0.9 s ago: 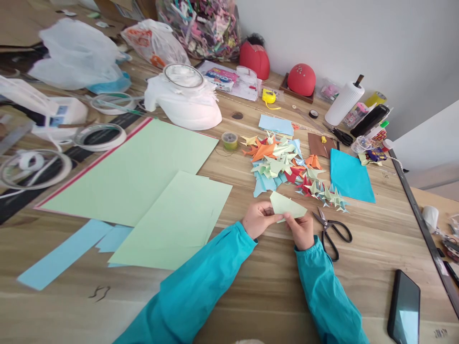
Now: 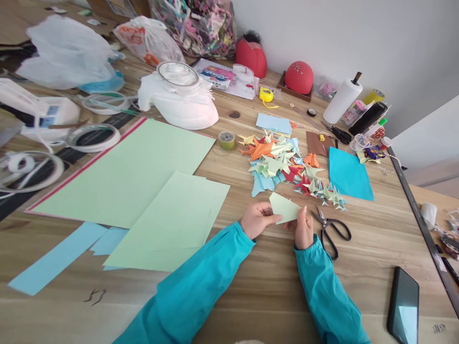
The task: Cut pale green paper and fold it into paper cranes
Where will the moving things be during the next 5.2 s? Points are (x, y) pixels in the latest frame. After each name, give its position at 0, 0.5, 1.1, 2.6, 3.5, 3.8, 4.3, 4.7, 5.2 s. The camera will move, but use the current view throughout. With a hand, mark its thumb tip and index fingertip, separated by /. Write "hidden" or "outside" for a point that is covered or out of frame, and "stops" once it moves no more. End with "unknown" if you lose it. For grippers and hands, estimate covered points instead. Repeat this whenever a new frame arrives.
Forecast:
small folded pale green paper: (284, 207) (281, 203) (287, 208) (292, 214) (292, 214) (289, 203) (287, 207) (287, 212) (290, 215)
left hand: (287, 218)/(281, 214) (282, 209)/(280, 205) (283, 210)/(274, 210) (287, 222)/(286, 208) (283, 216)/(287, 213) (283, 208)/(282, 208) (283, 209)/(279, 216) (282, 210)/(285, 206) (286, 214)/(286, 210)
right hand: (304, 206)/(285, 226) (292, 210)/(289, 215) (286, 212)/(286, 212) (290, 212)/(290, 207) (293, 210)/(291, 208) (300, 208)/(294, 201) (288, 212)/(287, 208) (288, 213)/(287, 208) (293, 211)/(289, 209)

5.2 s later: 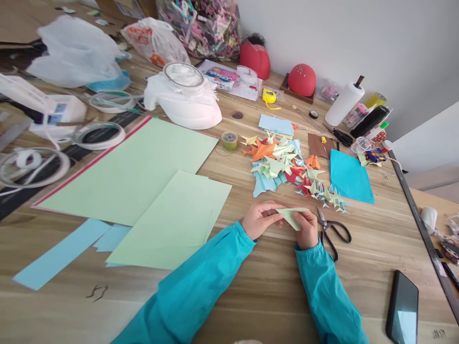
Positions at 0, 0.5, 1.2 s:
left hand: (287, 215)/(287, 211) (286, 212)/(283, 216) (287, 216)/(284, 221)
right hand: (294, 212)/(290, 210) (288, 213)/(287, 215) (282, 218)/(284, 218)

